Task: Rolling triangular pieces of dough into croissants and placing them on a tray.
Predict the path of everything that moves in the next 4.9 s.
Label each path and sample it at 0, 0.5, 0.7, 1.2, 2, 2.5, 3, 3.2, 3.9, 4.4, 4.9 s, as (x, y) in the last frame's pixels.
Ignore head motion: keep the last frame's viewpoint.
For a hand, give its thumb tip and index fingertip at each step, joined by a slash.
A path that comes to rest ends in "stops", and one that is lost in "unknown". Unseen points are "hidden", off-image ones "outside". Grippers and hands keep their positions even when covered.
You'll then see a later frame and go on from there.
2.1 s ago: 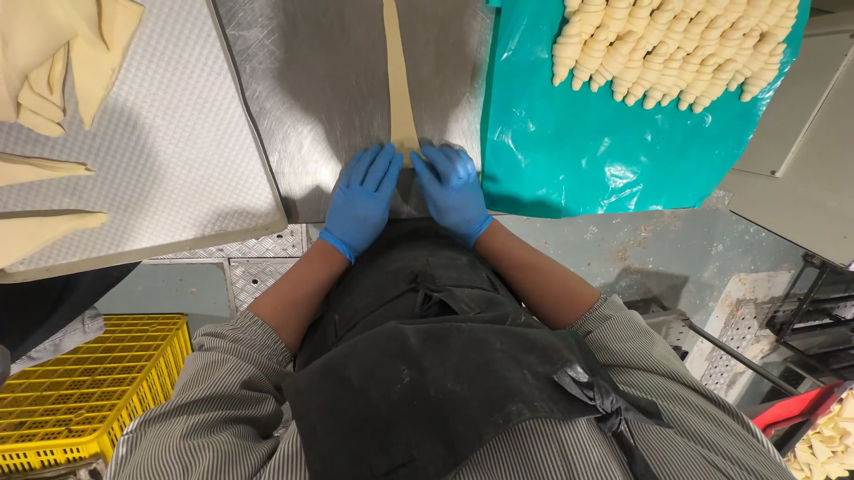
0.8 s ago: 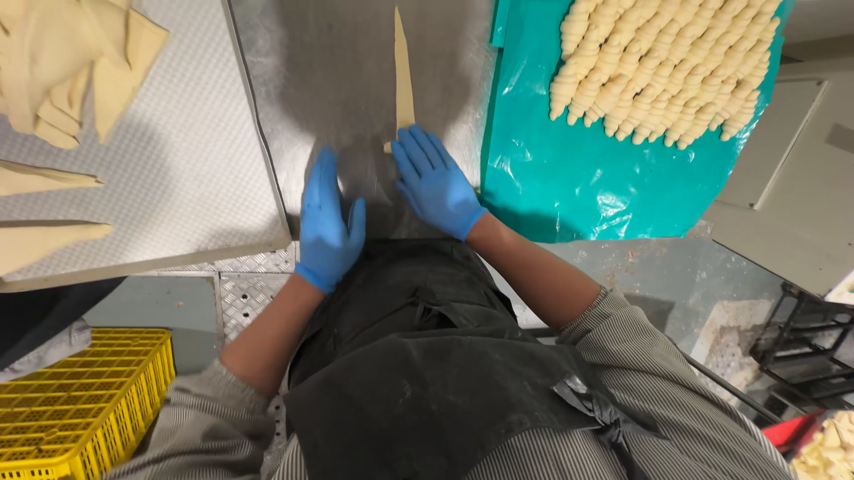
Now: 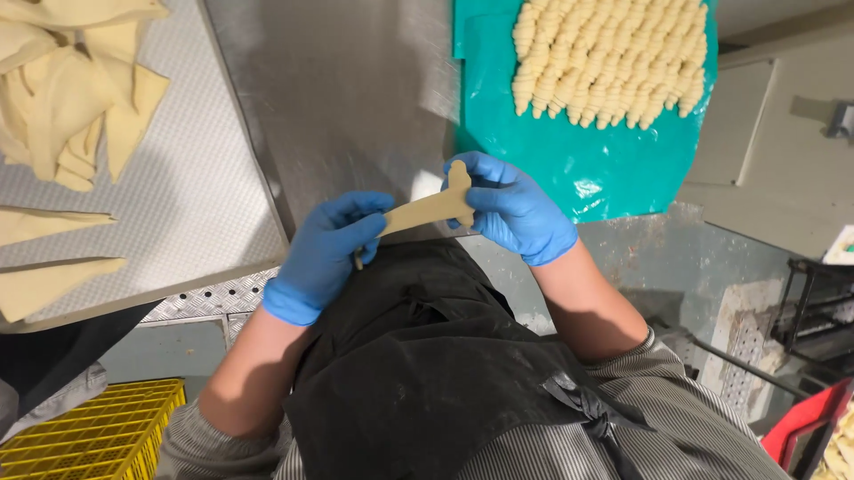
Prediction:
dough triangle for a croissant: (447, 201) (547, 250) (621, 262) (695, 266) (700, 267) (679, 255) (675, 255) (676, 258) (666, 276) (687, 256) (693, 233)
left hand: (383, 222)/(395, 204) (471, 258)/(476, 238) (529, 264)/(531, 245) (617, 271)/(619, 253) (608, 267)/(611, 249) (601, 261)/(604, 240) (598, 258)/(601, 241) (609, 262)/(615, 246) (596, 265)/(589, 244) (626, 268)/(628, 227) (638, 250)/(640, 217)
right hand: (466, 195)/(449, 164) (549, 262)/(521, 221) (606, 271)/(569, 235) (672, 274)/(631, 238) (679, 270)/(639, 237) (666, 255)/(620, 223) (657, 257)/(615, 224) (663, 255)/(617, 223) (662, 265)/(621, 248) (658, 259)/(652, 231) (694, 237)/(697, 217)

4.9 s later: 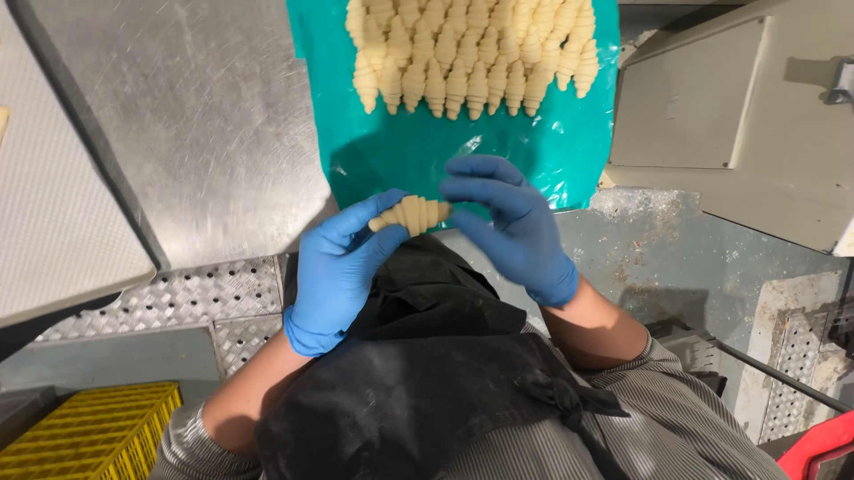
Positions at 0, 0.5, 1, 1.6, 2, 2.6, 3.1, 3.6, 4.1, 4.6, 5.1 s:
dough triangle for a croissant: (412, 215) (551, 90) (538, 93) (492, 76) stops
dough triangle for a croissant: hidden hidden hidden outside outside outside outside outside outside (4, 72) (158, 154)
dough triangle for a croissant: hidden hidden hidden hidden hidden outside (84, 192) (94, 200) (82, 203) (45, 184) (45, 184)
flat dough triangle: hidden hidden hidden hidden hidden outside (84, 192) (94, 200) (82, 203) (45, 184) (45, 184)
left hand: (398, 239)/(399, 201) (336, 225)/(318, 178) (331, 235)/(322, 193) outside outside outside (4, 236)/outside outside/(10, 219) outside (90, 183)/(51, 157) (240, 212)/(245, 191)
right hand: (453, 218)/(446, 194) (537, 103)/(553, 87) (513, 108)/(557, 70) (359, 224)/(347, 183) (264, 226)/(250, 195) (207, 219)/(190, 192) (64, 214)/(62, 187) (39, 227)/(32, 186) (135, 149)/(138, 137) (190, 120)/(160, 104) (246, 207)/(229, 191)

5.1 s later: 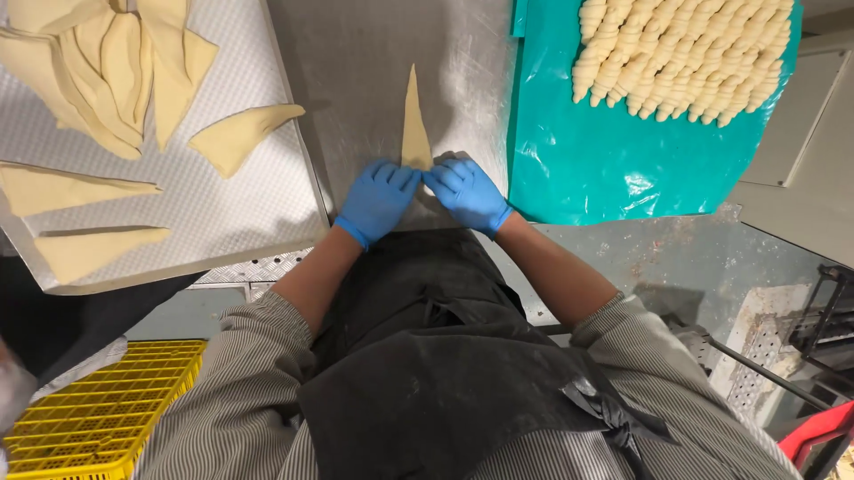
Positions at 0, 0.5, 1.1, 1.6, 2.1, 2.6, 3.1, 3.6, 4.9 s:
dough triangle for a croissant: (415, 136) (398, 135) (396, 117) (392, 114) (401, 128) (405, 123) (405, 117) (405, 119) (440, 252)
left hand: (404, 192)/(414, 172) (437, 223)/(427, 170) (435, 226)/(430, 175) (421, 217)/(422, 172) (396, 186)/(401, 175) (413, 204)/(412, 167) (403, 192)/(406, 154) (395, 182)/(386, 141) (390, 244)/(402, 224)
right hand: (431, 192)/(424, 174) (400, 131)/(417, 125) (400, 59)/(395, 41) outside (422, 188)/(416, 170) (421, 204)/(421, 169) (418, 191)/(419, 151) (413, 194)/(409, 155) (469, 233)/(448, 192)

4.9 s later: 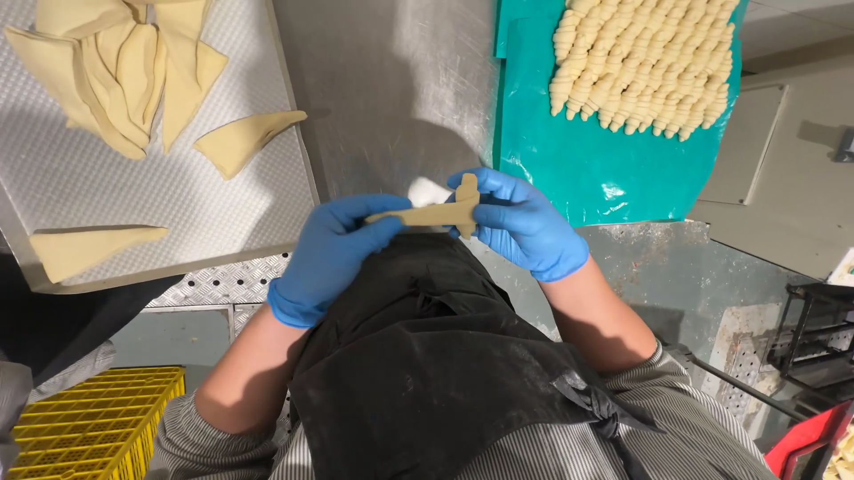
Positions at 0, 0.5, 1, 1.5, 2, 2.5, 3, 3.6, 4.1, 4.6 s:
dough triangle for a croissant: (454, 211) (530, 237) (654, 235) (667, 244) (672, 242) (667, 226) (695, 215) (743, 139) (695, 124) (748, 131)
dough triangle for a croissant: (240, 140) (240, 140) (240, 140) (240, 140) (240, 140) (240, 140) (240, 140) (240, 140) (240, 140) (292, 136)
flat dough triangle: (240, 140) (240, 140) (240, 140) (240, 140) (240, 140) (240, 140) (240, 140) (240, 140) (240, 140) (292, 135)
left hand: (400, 223)/(411, 206) (467, 239)/(474, 222) (563, 236)/(567, 220) (587, 245)/(593, 228) (597, 244)/(601, 229) (605, 237)/(613, 220) (574, 226)/(571, 203) (561, 209)/(563, 196) (295, 182)/(275, 168) (286, 154)/(267, 144)
right hand: (472, 217)/(453, 179) (532, 250)/(508, 209) (644, 238)/(606, 205) (660, 255)/(617, 224) (658, 247)/(620, 212) (650, 231)/(618, 199) (683, 221)/(667, 197) (705, 144)/(746, 126) (740, 128)/(736, 114) (664, 139)/(665, 112)

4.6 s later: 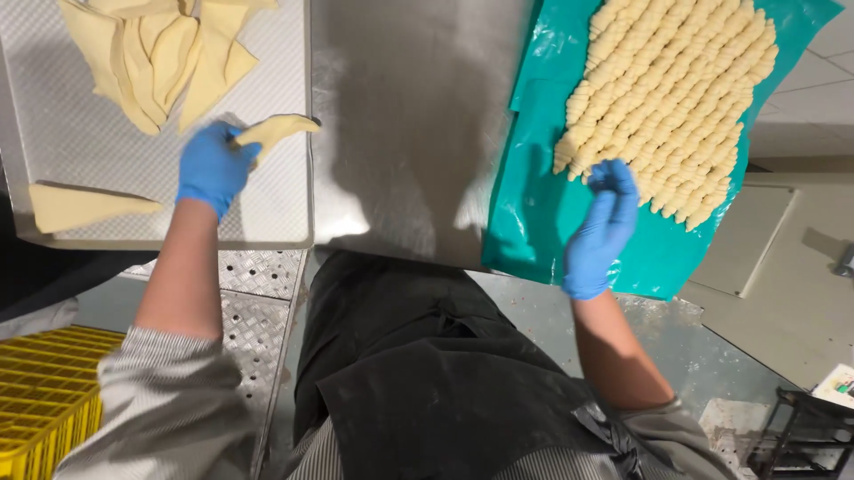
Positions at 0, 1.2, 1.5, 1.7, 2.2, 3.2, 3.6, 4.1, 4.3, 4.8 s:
dough triangle for a croissant: (264, 133) (429, 194) (428, 201) (426, 206) (424, 200) (442, 123) (428, 166) (429, 159) (428, 157) (427, 137)
flat dough triangle: (264, 133) (424, 194) (423, 200) (420, 205) (417, 199) (273, 144) stops
left hand: (256, 150)/(239, 138) (410, 225)/(420, 190) (418, 231)/(424, 195) (416, 233)/(422, 201) (404, 226)/(414, 198) (347, 177)/(325, 143) (400, 212)/(412, 198) (437, 252)/(438, 197) stops
right hand: (614, 191)/(619, 165) (437, 226)/(438, 193) (435, 230)/(434, 203) (442, 221)/(439, 203) (426, 229)/(431, 209) (442, 162)/(441, 145) (437, 215)/(431, 197) (424, 159)/(434, 151) (424, 160)/(427, 150) (434, 69)/(435, 69)

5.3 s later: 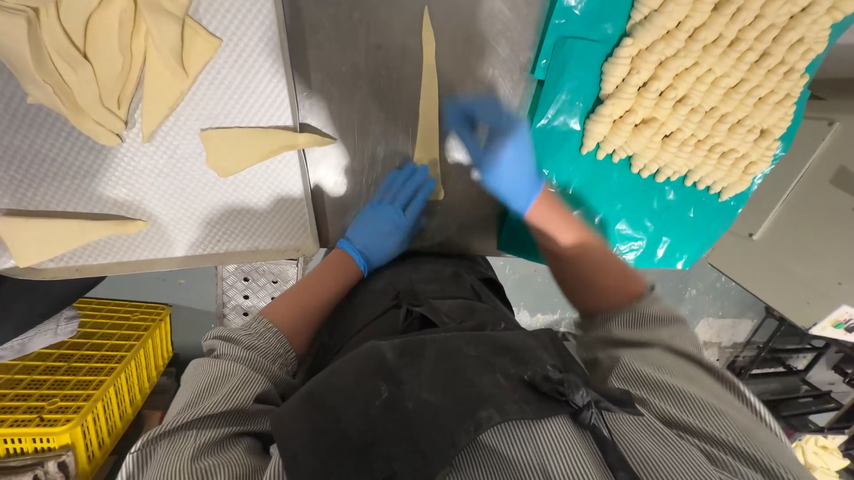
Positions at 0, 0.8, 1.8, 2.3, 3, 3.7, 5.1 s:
dough triangle for a croissant: (428, 133) (431, 148) (428, 126) (424, 104) (475, 231) (596, 318) (686, 336)
left hand: (421, 221)/(429, 180) (415, 200)/(420, 176) (410, 190)/(419, 152) (386, 198)/(369, 154) (421, 246)/(434, 224) (530, 307)/(541, 289) (644, 338)/(651, 323)
right hand: (450, 129)/(448, 111) (441, 210)/(437, 187) (434, 197)/(434, 157) (422, 157)/(412, 120) (497, 232)/(478, 192) (602, 335)/(591, 283) (712, 351)/(677, 309)

